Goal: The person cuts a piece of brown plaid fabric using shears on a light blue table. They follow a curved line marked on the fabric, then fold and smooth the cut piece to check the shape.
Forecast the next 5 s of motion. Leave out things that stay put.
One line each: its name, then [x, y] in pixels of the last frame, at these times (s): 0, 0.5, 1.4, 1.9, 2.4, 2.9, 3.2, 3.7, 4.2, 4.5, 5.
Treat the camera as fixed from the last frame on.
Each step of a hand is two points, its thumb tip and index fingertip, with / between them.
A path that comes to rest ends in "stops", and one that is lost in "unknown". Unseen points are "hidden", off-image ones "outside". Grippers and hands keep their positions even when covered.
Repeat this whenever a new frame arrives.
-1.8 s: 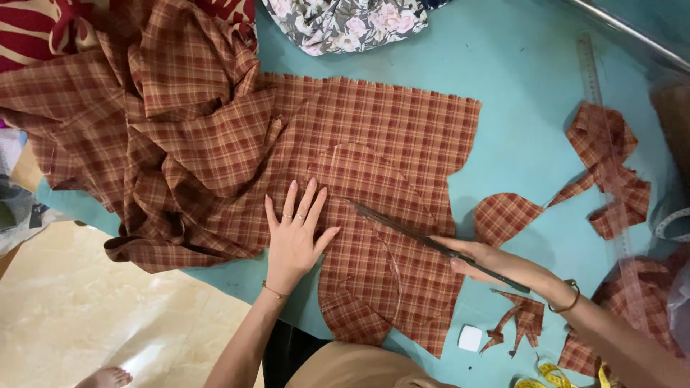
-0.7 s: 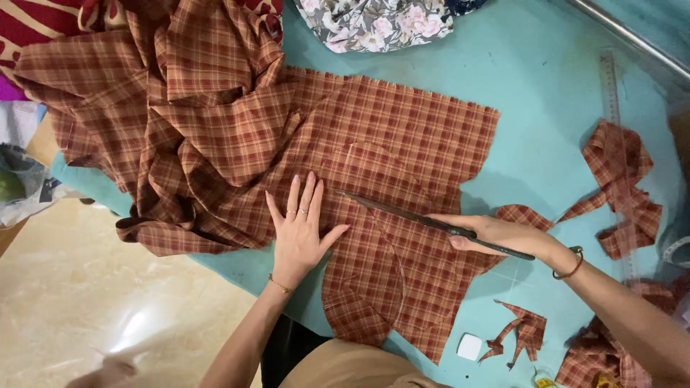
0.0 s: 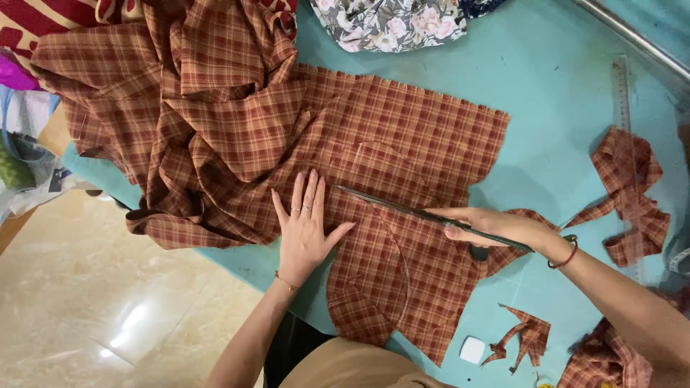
large shears with dark green handles: [436, 218] [430, 215] [422, 368] [367, 314] [301, 287] [292, 275] [288, 276] [287, 269] [271, 281] [276, 338] [285, 370]
large brown plaid fabric: [278, 154] [278, 154] [258, 165] [232, 170] [237, 130] [232, 132] [229, 132] [231, 131] [250, 138] [307, 148] [307, 148]
left hand: [352, 224]/[317, 178] [349, 221]/[305, 178] [343, 279]/[340, 253] [270, 222]/[262, 216] [247, 206]/[243, 198] [240, 206]/[235, 197] [239, 207]/[234, 199] [236, 208]/[230, 199] [236, 201]/[239, 191] [264, 208]/[272, 192] [354, 276]/[389, 265]
right hand: [444, 234]/[429, 212] [437, 230]/[422, 205] outside/[423, 366] [380, 330]/[362, 303] [300, 307]/[304, 279] [282, 294]/[300, 271] [272, 289]/[299, 266] [269, 278]/[297, 259] [255, 293]/[284, 273] [251, 357]/[280, 329] outside/[287, 356]

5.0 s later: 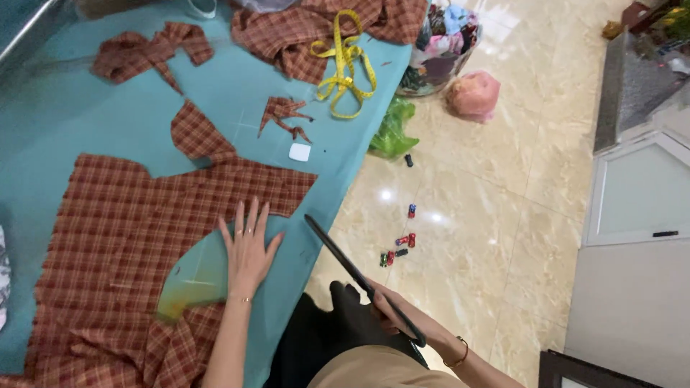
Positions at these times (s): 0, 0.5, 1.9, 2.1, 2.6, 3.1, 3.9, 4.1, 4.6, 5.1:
large shears with dark green handles: [364, 282] [345, 287] [285, 276] [286, 276] [296, 276] [297, 274] [309, 265] [314, 262] [327, 246] [342, 237]
left hand: [281, 234]/[264, 204] [287, 216]/[281, 193] [277, 219]/[277, 196] [277, 220]/[276, 197] [281, 204]/[288, 183] [281, 204]/[286, 181] [281, 202]/[284, 180] [282, 202]/[284, 180] [284, 199]/[281, 175] [289, 204]/[285, 178]
right hand: [375, 295]/[358, 282] [359, 287]/[336, 294] [283, 284]/[271, 287] [285, 285]/[272, 287] [298, 280]/[285, 284] [296, 282]/[286, 287] [313, 268]/[297, 277] [318, 263]/[301, 275] [330, 249]/[322, 261] [349, 243]/[336, 255]

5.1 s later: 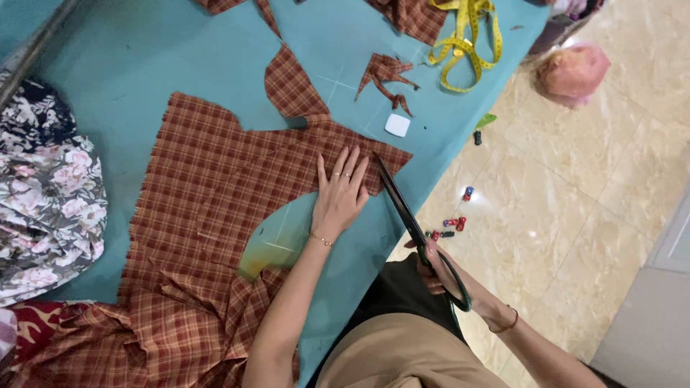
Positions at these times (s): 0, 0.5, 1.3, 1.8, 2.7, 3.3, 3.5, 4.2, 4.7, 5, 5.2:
large shears with dark green handles: [417, 235] [421, 233] [431, 211] [433, 199] [446, 167] [444, 131] [442, 126] [428, 115] [417, 108] [406, 107] [403, 104]
left hand: [362, 185]/[364, 157] [364, 180]/[357, 148] [365, 181]/[357, 147] [365, 178]/[355, 144] [370, 172]/[354, 139] [364, 151]/[338, 127] [363, 149]/[339, 126] [365, 148]/[332, 125] [357, 143]/[317, 126] [355, 143]/[313, 128] [341, 146]/[295, 136]
right hand: [427, 245]/[406, 250] [435, 246]/[411, 250] [448, 223]/[434, 232] [448, 209]/[430, 216] [464, 173]/[448, 186] [461, 134]/[441, 142] [460, 131]/[440, 139] [448, 114]/[430, 128] [437, 110]/[419, 123] [427, 110]/[412, 119] [423, 106]/[410, 119]

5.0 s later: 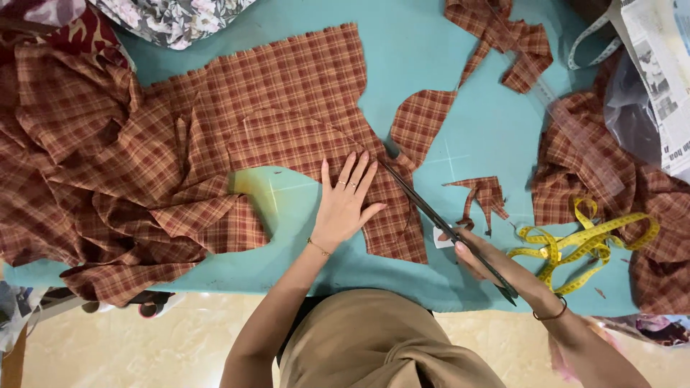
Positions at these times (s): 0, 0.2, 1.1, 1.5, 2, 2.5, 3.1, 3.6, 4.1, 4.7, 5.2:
large shears with dark green handles: [444, 226] [444, 222] [419, 187] [415, 180] [406, 163] [395, 148] [384, 133] [378, 127] [374, 120] [402, 150] [342, 231]
large brown plaid fabric: [194, 169] [194, 169] [194, 169] [194, 169] [194, 169] [194, 169] [194, 169] [194, 169] [194, 169] [187, 152] [176, 156]
left hand: [385, 205]/[374, 162] [375, 195]/[357, 152] [367, 188]/[353, 147] [354, 178]/[330, 138] [341, 168]/[316, 131] [342, 166]/[312, 128] [326, 156]/[291, 123] [325, 154]/[289, 121] [324, 154]/[288, 120] [276, 181]/[237, 160] [192, 179]/[188, 172]
right hand: [454, 246]/[438, 238] [455, 241]/[437, 236] [434, 207]/[420, 201] [432, 194]/[419, 195] [416, 176]/[409, 181] [405, 157]/[398, 157] [398, 143]/[390, 148] [390, 133]/[382, 140] [383, 127]/[376, 132] [418, 163]/[401, 162] [362, 230]/[337, 231]

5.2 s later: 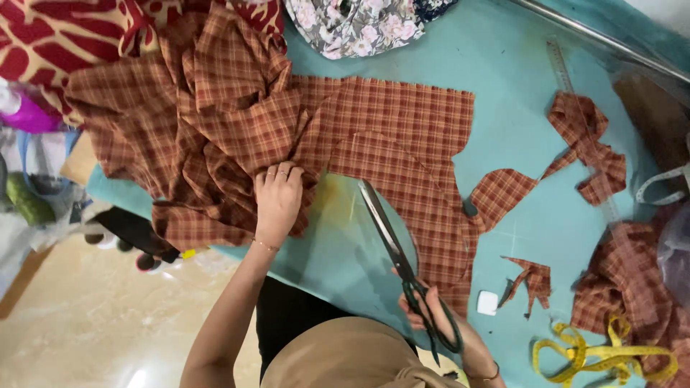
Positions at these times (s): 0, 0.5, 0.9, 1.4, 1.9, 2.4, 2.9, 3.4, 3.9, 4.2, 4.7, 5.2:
large shears with dark green handles: [408, 275] [342, 277] [301, 243] [287, 231] [292, 231] [286, 216] [284, 206] [280, 195] [252, 205] [304, 213] [438, 274] [480, 228]
large brown plaid fabric: [286, 151] [289, 147] [291, 160] [286, 158] [282, 156] [283, 154] [285, 152] [282, 150] [275, 145] [280, 150] [270, 157] [270, 157]
left hand: [298, 178]/[298, 171] [303, 181]/[304, 175] [302, 178]/[305, 172] [297, 177]/[302, 171] [295, 172]/[299, 168] [296, 151]/[300, 142] [293, 142]/[297, 136] [284, 147]/[290, 144] [280, 146]/[284, 137] [282, 150]/[292, 140] [332, 200]/[332, 165] [386, 208]/[370, 167]
right hand: [433, 283]/[398, 272] [351, 287]/[335, 270] [305, 255]/[298, 237] [295, 240]/[269, 258] [302, 242]/[273, 258] [292, 224]/[278, 209] [287, 207]/[279, 199] [282, 190]/[267, 198] [259, 211]/[241, 193] [292, 232]/[302, 207] [434, 295]/[437, 267] [489, 241]/[479, 224]

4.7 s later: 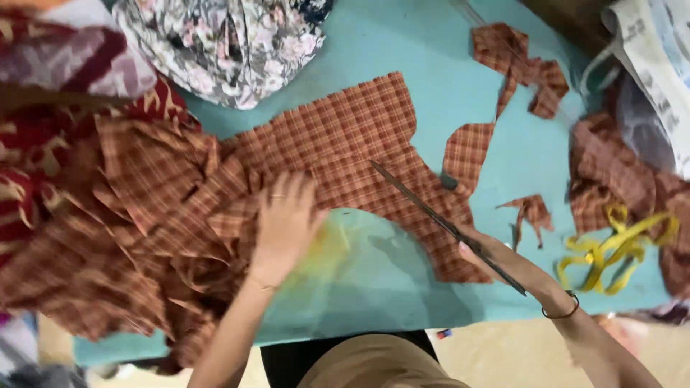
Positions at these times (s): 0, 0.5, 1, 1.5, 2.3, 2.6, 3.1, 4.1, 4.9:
large shears with dark green handles: [451, 230] [465, 171] [426, 143] [420, 141] [420, 140] [420, 132] [420, 126] [403, 112] [394, 106]
left hand: [327, 211]/[310, 179] [377, 194]/[345, 165] [377, 193]/[338, 166] stops
right hand: [457, 249]/[446, 224] [479, 180]/[461, 168] [444, 142]/[419, 145] [443, 133]/[415, 145] [441, 137]/[415, 144] [438, 131]/[413, 133] [435, 129]/[413, 126] [418, 112]/[398, 114] [412, 118]/[383, 110]

